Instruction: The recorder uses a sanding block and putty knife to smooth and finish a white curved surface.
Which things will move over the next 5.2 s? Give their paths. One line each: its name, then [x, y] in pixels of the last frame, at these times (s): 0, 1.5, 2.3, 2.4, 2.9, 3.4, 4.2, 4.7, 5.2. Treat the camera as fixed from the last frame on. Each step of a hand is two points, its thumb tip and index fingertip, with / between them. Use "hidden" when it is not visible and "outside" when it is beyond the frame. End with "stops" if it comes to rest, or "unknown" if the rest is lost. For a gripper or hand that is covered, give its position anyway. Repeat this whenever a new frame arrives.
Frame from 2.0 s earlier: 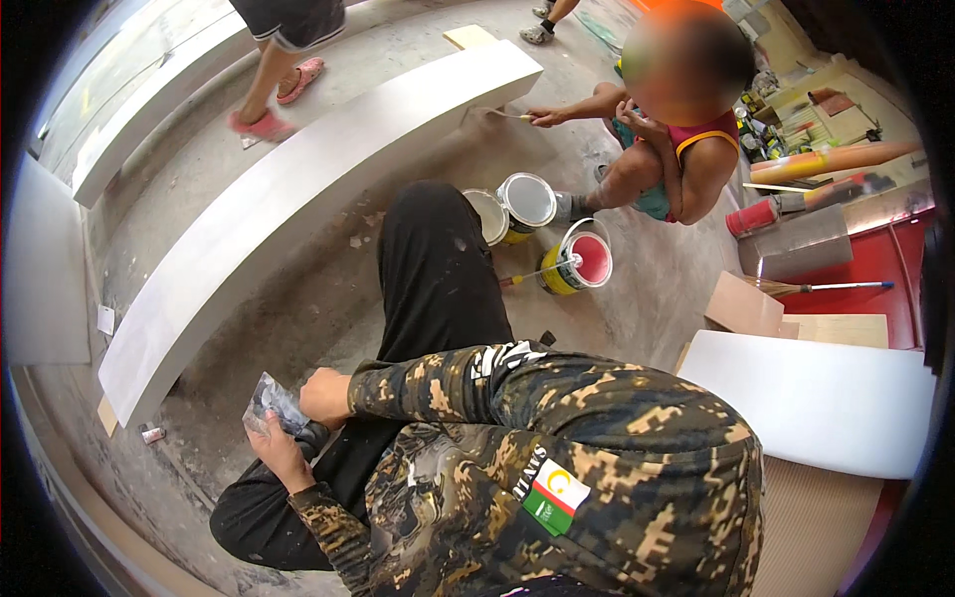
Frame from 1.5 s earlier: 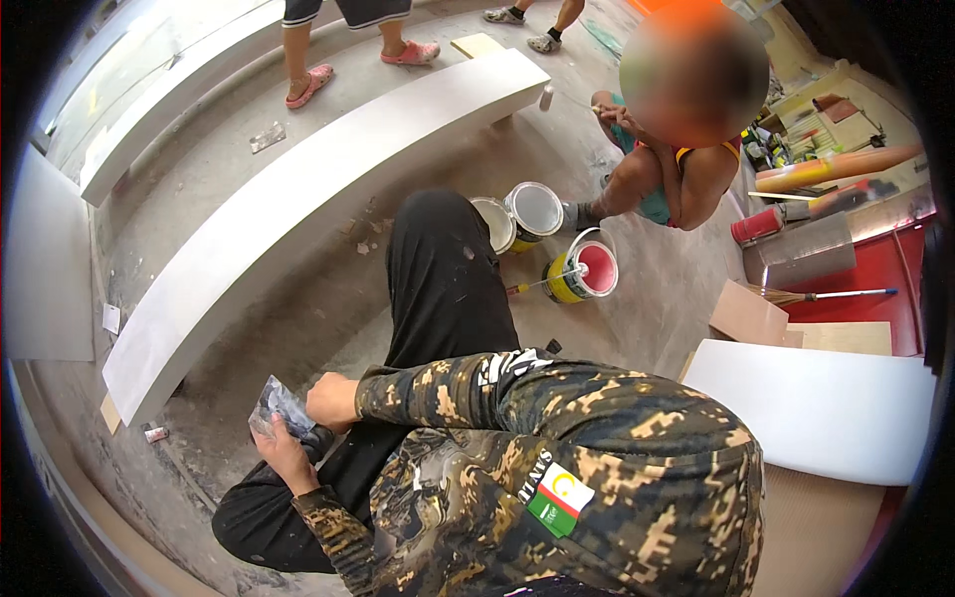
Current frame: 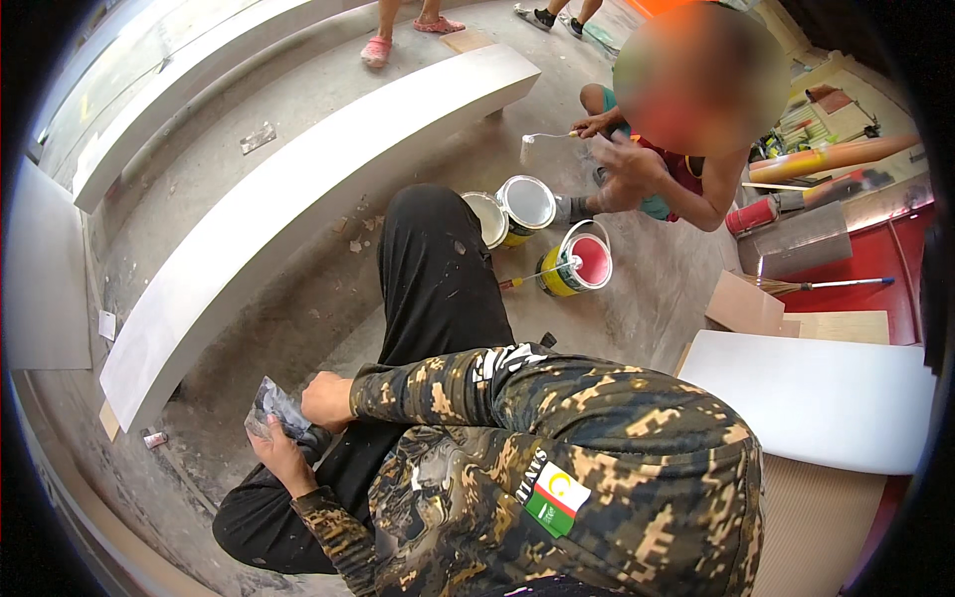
paint-smeared metal putty blade: [276, 410] [266, 401] [269, 399] [269, 400] [262, 401] [261, 401] [266, 399] [278, 398] [257, 401]
darker metal putty blade: hidden [309, 377] [313, 392] [312, 394] [311, 389] [311, 383] [310, 366] [302, 360] [274, 350]
left hand: [268, 414]/[261, 404] [257, 418]/[246, 411] [271, 403]/[258, 395] [274, 403]/[259, 396] [272, 403]/[253, 396] [271, 405]/[254, 399] [275, 396]/[258, 395] [283, 395]/[269, 392] [262, 400]/[252, 395]
right hand: [332, 421]/[326, 413] [308, 369]/[291, 359] [295, 384]/[289, 381] [294, 384]/[289, 382] [296, 379]/[296, 378] [297, 371]/[298, 372] [301, 363]/[301, 369] [306, 375]/[301, 378] [275, 363]/[269, 353]

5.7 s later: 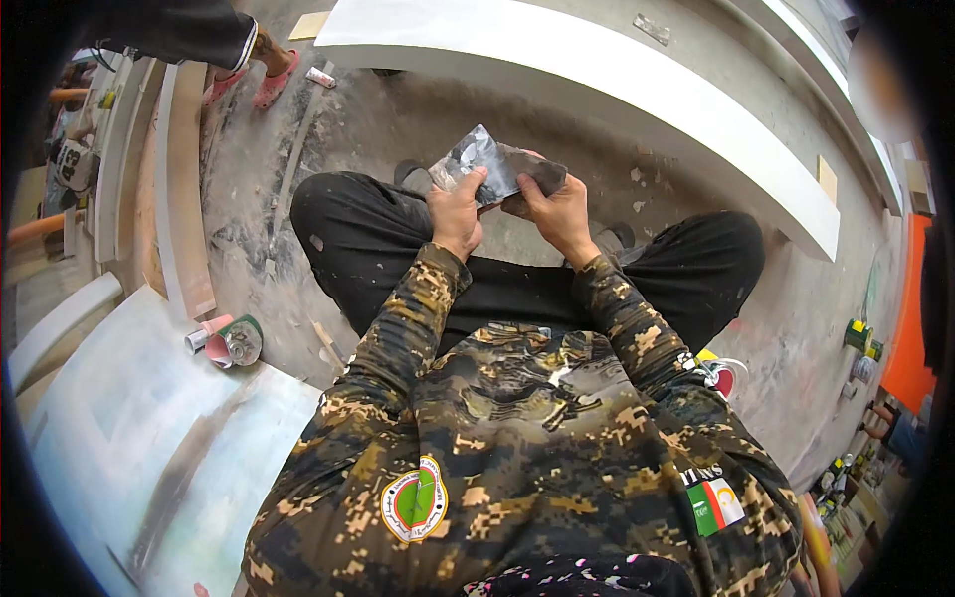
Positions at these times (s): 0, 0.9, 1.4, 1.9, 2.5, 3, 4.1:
paint-smeared metal putty blade: [473, 164] [478, 162] [473, 170] [477, 170] [478, 172] [498, 181] [501, 173]
darker metal putty blade: [531, 179] [538, 177] [528, 185] [527, 196] [522, 202] [526, 226] [524, 217]
left hand: [480, 168]/[473, 154] [487, 168]/[484, 159] [480, 174]/[476, 162] [488, 180]/[485, 164] [487, 177]/[484, 164] [506, 189]/[502, 178] [494, 178]/[487, 165]
right hand: [521, 177]/[522, 156] [525, 176]/[528, 163] [521, 184]/[520, 164] [515, 193]/[516, 183] [517, 191]/[528, 179] [517, 211]/[522, 193] [549, 176]/[525, 180]

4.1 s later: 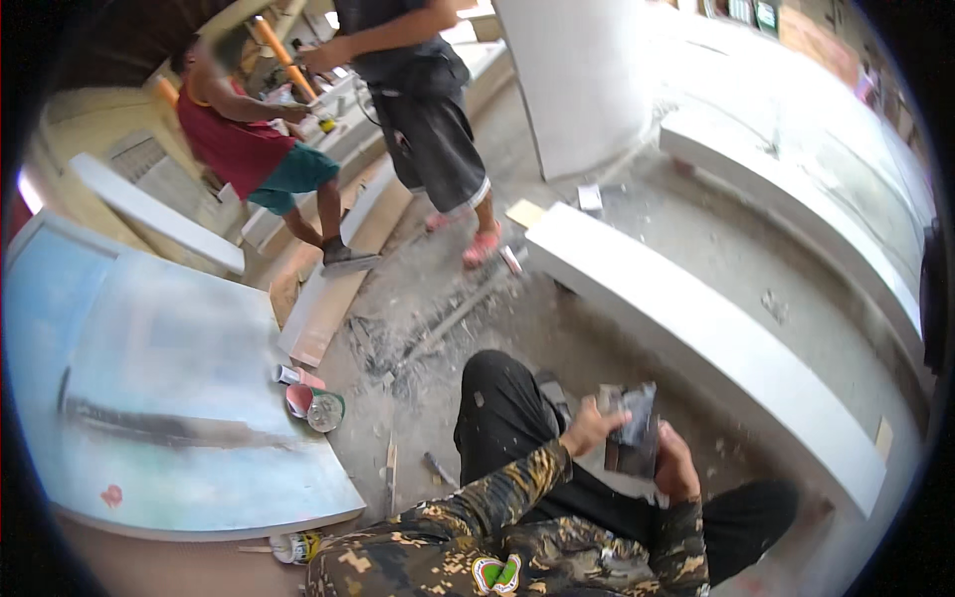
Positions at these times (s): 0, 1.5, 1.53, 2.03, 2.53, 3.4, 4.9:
left hand: [621, 414]/[619, 402] [635, 407]/[638, 395] stops
right hand: [663, 425]/[645, 423] [645, 422]/[648, 430] [646, 422]/[649, 430] [634, 436]/[641, 446] stops

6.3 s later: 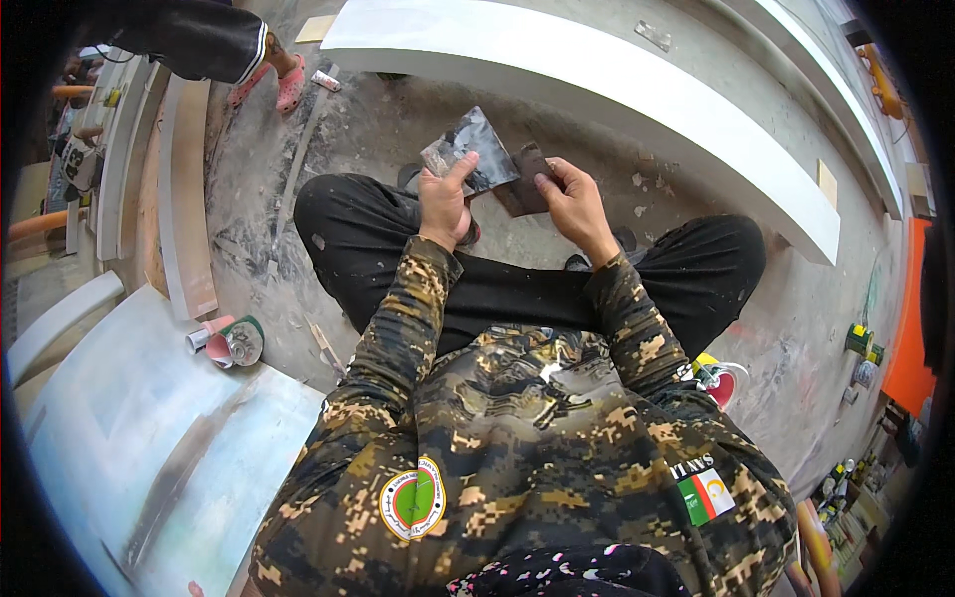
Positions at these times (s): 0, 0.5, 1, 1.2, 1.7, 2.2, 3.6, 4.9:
paint-smeared metal putty blade: [470, 152] [491, 182] [490, 168] [488, 168] [467, 157] [444, 150] [530, 192] [457, 148]
darker metal putty blade: [524, 181] [546, 196] [527, 204] [534, 190] [524, 177] [528, 170] [565, 152] [482, 132]
left hand: [471, 156]/[465, 142] [493, 183]/[489, 161] [495, 171]/[495, 155] [494, 168]/[493, 153] [469, 157]/[460, 143] [428, 148]/[431, 141] [507, 168]/[520, 166] [434, 141]/[440, 136]
right hand: [535, 179]/[533, 165] [568, 192]/[551, 181] [535, 177]/[542, 166] [538, 161]/[524, 160] [535, 164]/[529, 155] [554, 157]/[550, 153] [588, 149]/[575, 147] [736, 300]/[740, 294]

